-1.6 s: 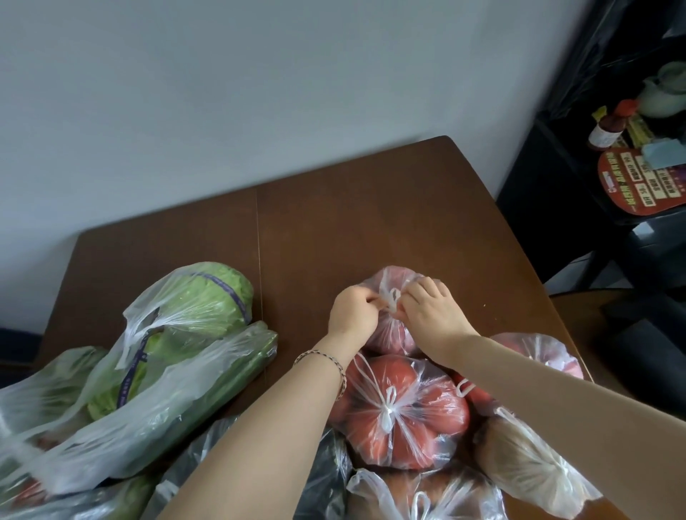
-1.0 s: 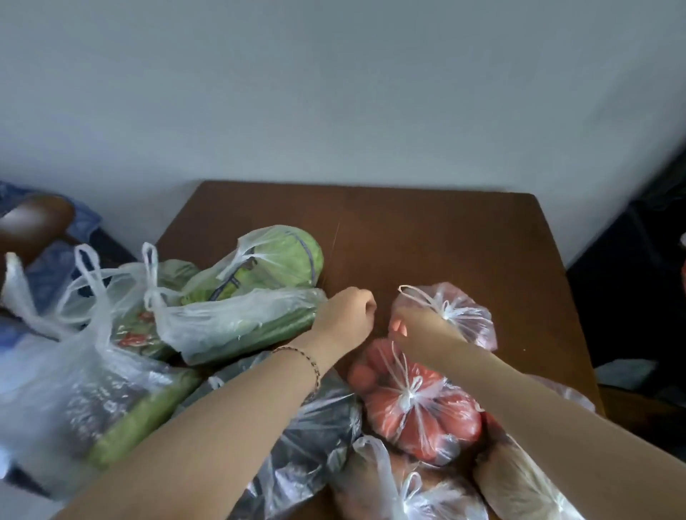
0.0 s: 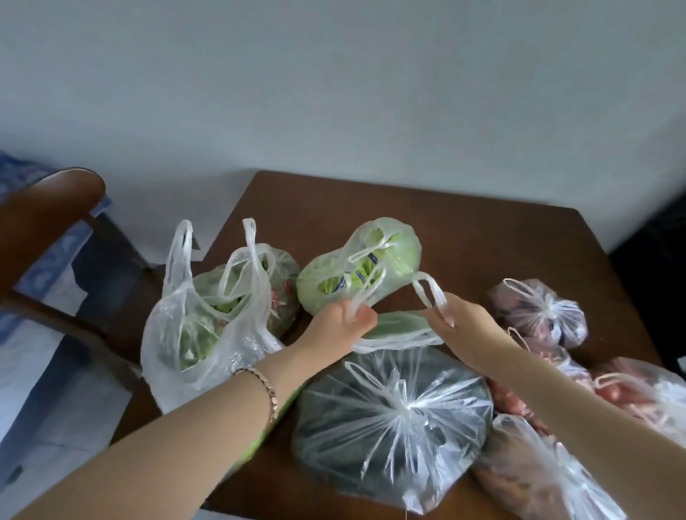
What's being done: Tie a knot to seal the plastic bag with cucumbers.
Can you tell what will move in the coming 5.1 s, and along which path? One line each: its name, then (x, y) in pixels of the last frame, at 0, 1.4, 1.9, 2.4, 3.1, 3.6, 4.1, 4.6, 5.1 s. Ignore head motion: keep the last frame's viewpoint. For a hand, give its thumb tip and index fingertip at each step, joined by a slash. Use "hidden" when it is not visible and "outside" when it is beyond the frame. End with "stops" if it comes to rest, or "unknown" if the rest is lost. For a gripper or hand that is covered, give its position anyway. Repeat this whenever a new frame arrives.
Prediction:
clear plastic bag of cucumbers: (397, 330) (390, 348) (399, 339) (393, 340) (405, 333) (403, 329) (409, 326) (427, 333) (418, 327)
left hand: (380, 314)/(378, 313) (439, 333)/(440, 353) (444, 333)/(446, 337) (426, 334)/(431, 345) (340, 324)/(352, 331) (447, 326)/(452, 344) (436, 317)/(449, 330) (445, 309)/(461, 318) (447, 318)/(450, 311)
right hand: (424, 309)/(434, 320) (442, 334)/(432, 343) (444, 351)/(454, 369) (434, 361)/(428, 333) (489, 351)/(494, 367) (461, 292)/(452, 318) (456, 324)/(446, 311) (429, 331)/(434, 354) (432, 336)/(449, 364)

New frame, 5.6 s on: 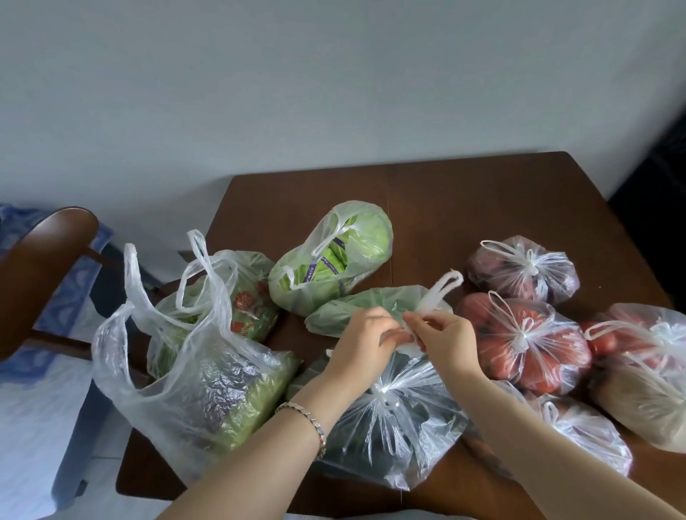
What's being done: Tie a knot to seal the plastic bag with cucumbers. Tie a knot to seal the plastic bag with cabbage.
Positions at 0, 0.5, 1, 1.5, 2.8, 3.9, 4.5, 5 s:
clear plastic bag of cucumbers: (377, 311) (379, 313) (382, 315) (396, 315) (420, 301) (449, 302) stops
clear plastic bag of cabbage: (331, 257) (331, 257) (331, 257) (331, 257) (331, 257) (323, 262) (345, 271) (350, 275)
left hand: (408, 330)/(406, 334) (404, 325)/(402, 329) (405, 328)/(401, 337) (404, 323)/(402, 329) (370, 284)/(376, 281) (269, 226)/(272, 253) (341, 263)/(348, 256) (345, 289)/(356, 280)
right hand: (403, 311)/(406, 328) (407, 343)/(397, 327) (403, 336)/(397, 334) (405, 347)/(395, 332) (465, 293)/(446, 277) (365, 243)/(388, 267) (388, 242)/(386, 264) (359, 265)/(358, 287)

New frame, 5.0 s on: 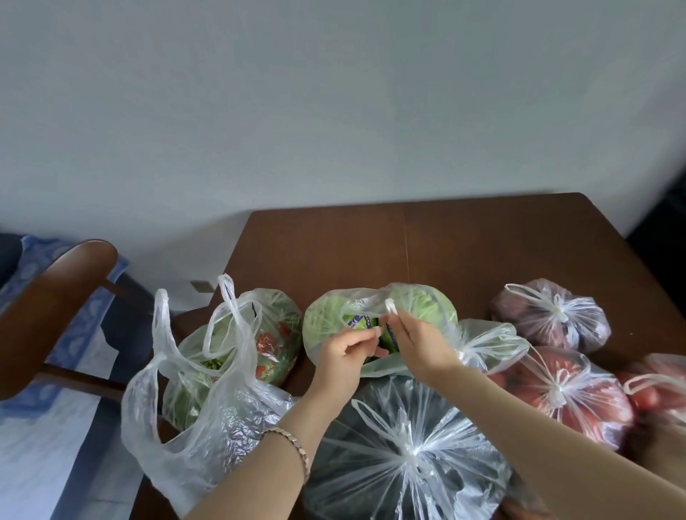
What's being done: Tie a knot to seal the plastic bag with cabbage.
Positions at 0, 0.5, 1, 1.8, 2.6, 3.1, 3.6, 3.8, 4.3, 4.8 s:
clear plastic bag of cabbage: (379, 324) (379, 324) (380, 325) (379, 326) (379, 323) (380, 321) (385, 312) (384, 310) (382, 316) (378, 313)
left hand: (375, 338)/(386, 329) (381, 340)/(370, 318) (376, 334)/(374, 336) (367, 330)/(362, 336) (374, 319)/(372, 321) (353, 304)/(354, 307) (338, 277)/(340, 274) (353, 270)/(346, 274) (362, 276)/(373, 280) (377, 303)/(396, 307)
right hand: (389, 313)/(387, 336) (379, 335)/(371, 356) (373, 354)/(369, 343) (384, 327)/(386, 335) (390, 342)/(380, 330) (386, 323)/(398, 340) (399, 350)/(404, 360) (393, 343)/(401, 356) (386, 324)/(394, 342) (401, 277)/(393, 289)

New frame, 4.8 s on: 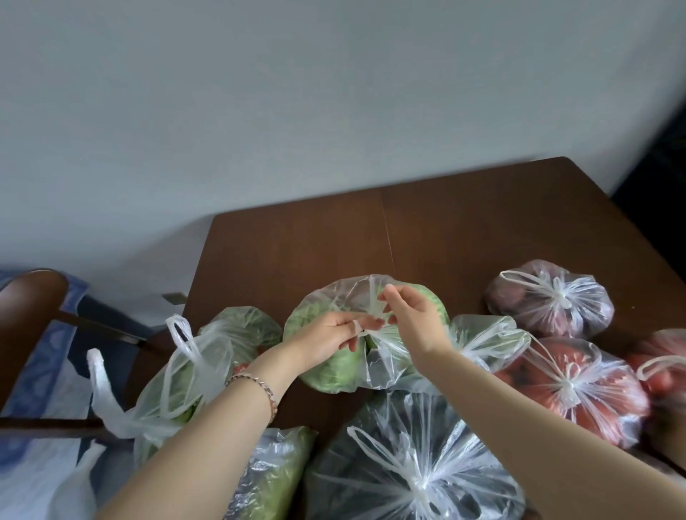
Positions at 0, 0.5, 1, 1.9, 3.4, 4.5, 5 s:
left hand: (362, 318)/(385, 322) (336, 305)/(365, 315) (335, 301)/(353, 305) (355, 320)/(356, 314) (361, 325)/(361, 330) (358, 326)/(359, 324) (360, 330)/(361, 333)
right hand: (386, 287)/(379, 302) (355, 320)/(353, 330) (357, 314)/(354, 329) (359, 317)/(355, 330) (360, 328)/(358, 324) (360, 337)/(349, 327) (364, 331)/(373, 344)

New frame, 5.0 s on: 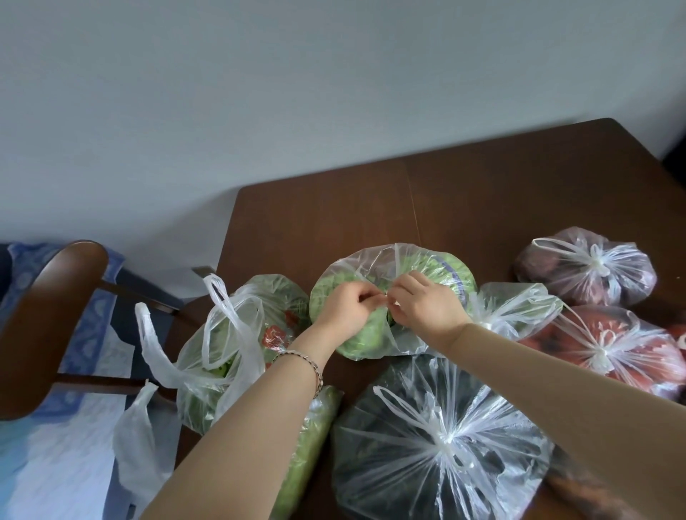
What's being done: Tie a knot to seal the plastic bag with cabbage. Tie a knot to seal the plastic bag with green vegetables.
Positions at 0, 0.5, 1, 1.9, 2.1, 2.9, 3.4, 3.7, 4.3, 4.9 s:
clear plastic bag with long pale green vegetable: (308, 445) (308, 445) (308, 445) (230, 501) (207, 485) (189, 486) (210, 495) (211, 494) (218, 491) (222, 488)
left hand: (386, 294)/(387, 298) (379, 287)/(382, 293) (358, 282)/(370, 279) (240, 464)/(223, 392) (174, 458)/(208, 378) (189, 366)/(210, 381) (231, 372)/(230, 377) (252, 380)/(254, 389) (261, 385)/(267, 369) (265, 395)/(266, 352)
right hand: (391, 295)/(400, 308) (402, 310)/(401, 311) (398, 314)/(406, 308) (207, 376)/(247, 347) (226, 345)/(233, 367) (281, 338)/(290, 367) (285, 366)/(266, 373) (267, 389)/(253, 419) (274, 367)/(265, 397) (273, 394)/(279, 425)

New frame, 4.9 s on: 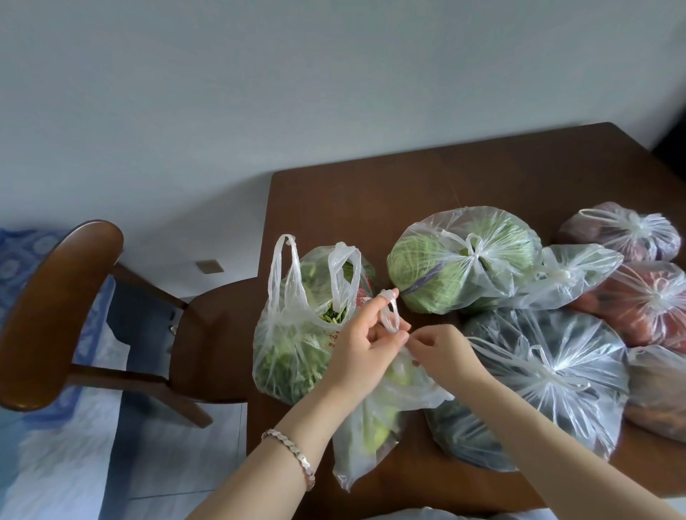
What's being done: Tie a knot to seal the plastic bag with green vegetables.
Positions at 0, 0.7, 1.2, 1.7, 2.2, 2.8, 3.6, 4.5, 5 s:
left hand: (403, 328)/(400, 289) (388, 327)/(358, 285) (329, 333)/(330, 311) (412, 358)/(396, 326) (386, 324)/(377, 306) (392, 312)/(399, 300) (390, 354)/(390, 344) (388, 363)/(391, 378) (395, 363)/(393, 377)
right hand: (396, 335)/(406, 364) (396, 336)/(385, 334) (467, 309)/(475, 323) (415, 285)/(401, 302) (388, 355)/(376, 348) (373, 375)/(389, 383) (386, 358)/(394, 384) (393, 372)/(381, 351) (387, 380)/(379, 370)

